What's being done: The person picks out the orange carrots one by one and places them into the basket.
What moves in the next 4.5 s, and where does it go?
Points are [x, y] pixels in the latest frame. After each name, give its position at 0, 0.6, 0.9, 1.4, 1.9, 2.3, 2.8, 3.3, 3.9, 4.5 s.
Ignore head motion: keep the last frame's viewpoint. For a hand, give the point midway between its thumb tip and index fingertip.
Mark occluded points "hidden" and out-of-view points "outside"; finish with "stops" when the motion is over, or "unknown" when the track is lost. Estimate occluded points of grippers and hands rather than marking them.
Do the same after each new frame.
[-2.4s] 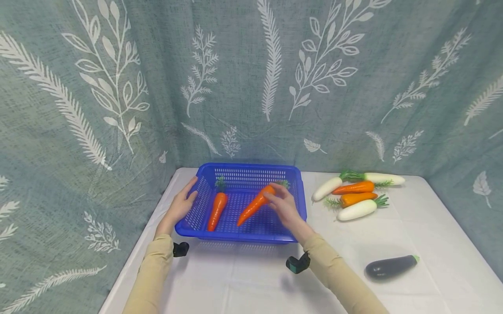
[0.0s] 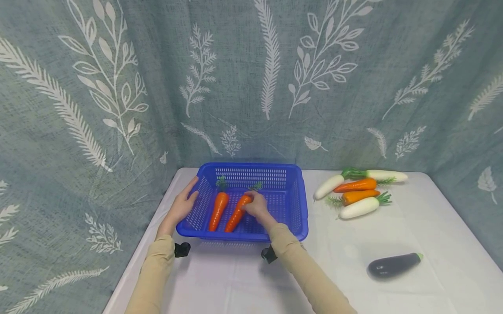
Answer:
right hand: [235, 199] [235, 201] [234, 202] [227, 205] [226, 206] [227, 204] [227, 200] [227, 198] [231, 198] [239, 197]

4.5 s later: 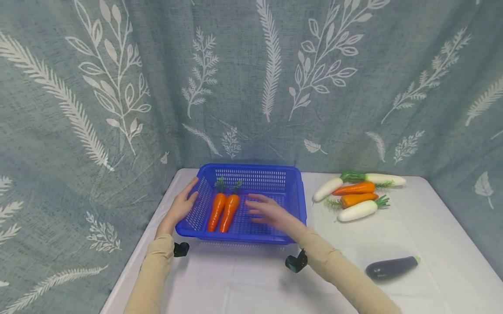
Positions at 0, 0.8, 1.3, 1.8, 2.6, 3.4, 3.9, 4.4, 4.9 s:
plump white radish with green leaves: [358, 211] [358, 211] [358, 211] [358, 211] [358, 211] [358, 211] [358, 211] [358, 211] [370, 221]
right hand: [239, 198] [253, 197] [263, 193] [278, 189] [311, 176] [335, 175] [341, 177] [346, 183] [348, 189]

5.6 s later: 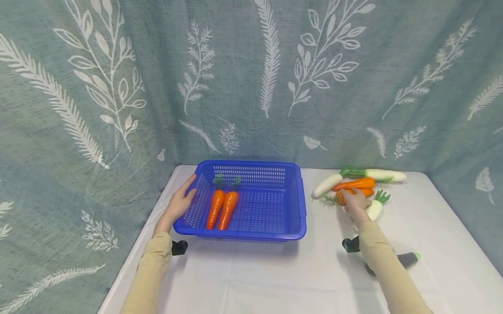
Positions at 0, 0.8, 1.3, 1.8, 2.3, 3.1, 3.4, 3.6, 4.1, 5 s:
thick orange carrot: [353, 195] [350, 197] [350, 197] [350, 197] [351, 195] [351, 194] [352, 193] [352, 192] [354, 188] [355, 180]
right hand: [335, 189] [332, 192] [332, 192] [332, 190] [332, 190] [334, 188] [336, 188] [337, 187] [337, 183] [336, 176]

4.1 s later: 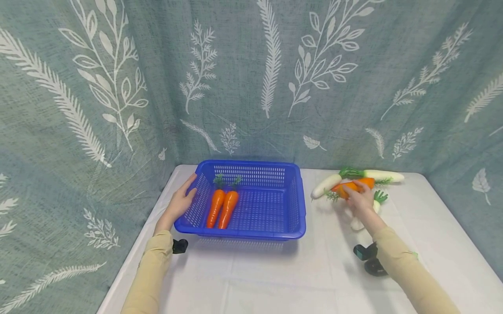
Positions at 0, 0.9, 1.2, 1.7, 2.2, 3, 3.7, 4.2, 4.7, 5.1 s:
thick orange carrot: [354, 188] [354, 179] [351, 178] [344, 178] [338, 178] [324, 179] [311, 181] [300, 181] [288, 183] [280, 184]
right hand: [337, 183] [336, 176] [333, 176] [327, 178] [323, 179] [311, 180] [300, 180] [289, 181] [279, 183] [270, 185]

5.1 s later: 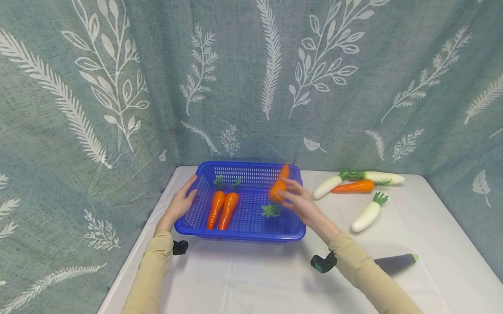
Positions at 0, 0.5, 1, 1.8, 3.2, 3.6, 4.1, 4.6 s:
thick orange carrot: [280, 186] [269, 190] [262, 192] [248, 198] [243, 208] stops
right hand: [270, 186] [259, 189] [251, 191] [234, 198] [229, 209] stops

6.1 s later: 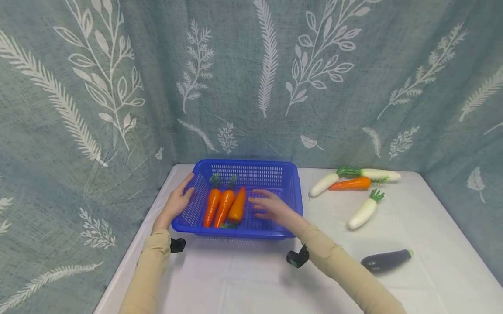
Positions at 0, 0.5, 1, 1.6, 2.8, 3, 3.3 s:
right hand: [242, 194] [250, 192] [256, 188] [271, 185] [307, 178] [314, 177] [325, 177]

